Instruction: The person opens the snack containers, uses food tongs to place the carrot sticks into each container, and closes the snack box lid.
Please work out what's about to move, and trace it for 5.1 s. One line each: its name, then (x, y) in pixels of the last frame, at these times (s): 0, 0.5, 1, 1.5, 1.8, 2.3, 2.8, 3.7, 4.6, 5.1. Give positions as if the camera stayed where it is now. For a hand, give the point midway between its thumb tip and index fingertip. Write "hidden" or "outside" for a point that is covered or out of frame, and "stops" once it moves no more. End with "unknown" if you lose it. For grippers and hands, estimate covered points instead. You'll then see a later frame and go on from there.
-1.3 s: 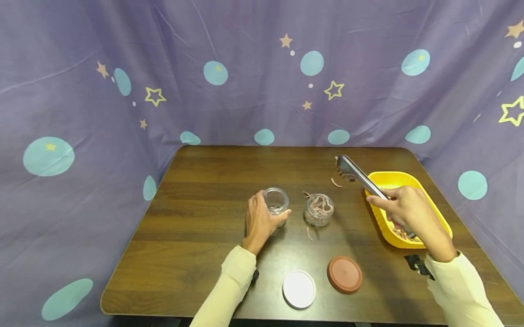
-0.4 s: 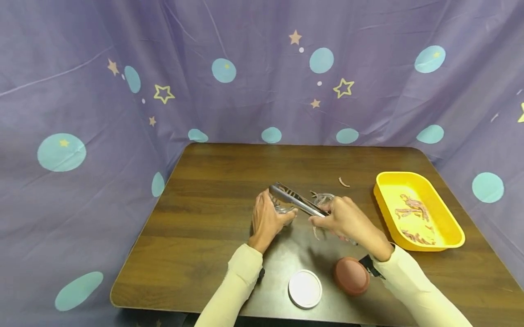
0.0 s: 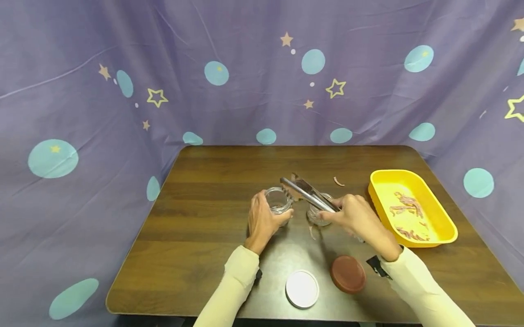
metal food tongs: (320, 202) (367, 201) (405, 207) (431, 216) (440, 223) (437, 221) (430, 220) (439, 226) (432, 210) (369, 198)
bunch of carrot sticks: hidden hidden hidden hidden hidden hidden hidden (405, 201) (405, 195) (341, 182)
right hand: (316, 212) (364, 210) (401, 215) (432, 226) (438, 234) (438, 236) (425, 235) (435, 244) (425, 225) (362, 214)

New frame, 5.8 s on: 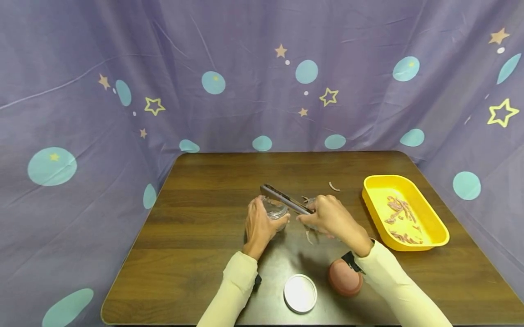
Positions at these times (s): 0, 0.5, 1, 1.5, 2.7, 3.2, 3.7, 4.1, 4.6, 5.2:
metal food tongs: (298, 208) (299, 208) (335, 201) (410, 206) (398, 216) (385, 213) (373, 228) (368, 235) stops
right hand: (298, 221) (302, 221) (334, 217) (408, 222) (394, 234) (379, 229) (367, 243) (365, 250) (360, 253) (356, 251)

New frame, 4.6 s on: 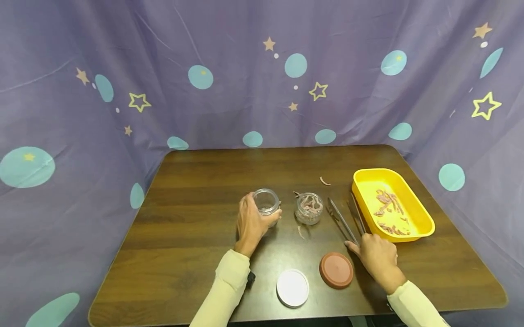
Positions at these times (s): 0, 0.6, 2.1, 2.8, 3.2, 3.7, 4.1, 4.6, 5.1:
red-brown jar lid: (337, 270) (337, 270) (335, 258) (314, 202) (308, 202) stops
left hand: (261, 203) (259, 200) (302, 203) (303, 207) (302, 207) stops
right hand: (350, 247) (346, 245) (325, 257) (304, 203) (300, 207) (298, 206) (303, 208) (303, 208) (302, 203)

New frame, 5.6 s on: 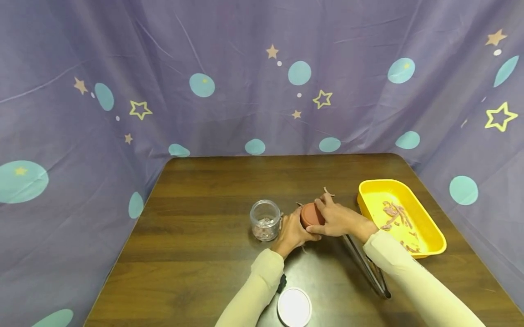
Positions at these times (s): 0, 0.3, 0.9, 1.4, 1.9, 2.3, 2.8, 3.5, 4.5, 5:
red-brown jar lid: (313, 215) (317, 220) (309, 230) stops
white jar lid: (294, 307) (294, 307) (294, 307) (292, 302) (293, 278) (281, 208) (264, 210) stops
left hand: (307, 222) (303, 224) (265, 236) (255, 211) (260, 214) stops
right hand: (305, 215) (309, 214) (292, 274) (279, 310) (281, 280) (271, 209) (255, 210) (256, 220) (254, 215) (254, 215)

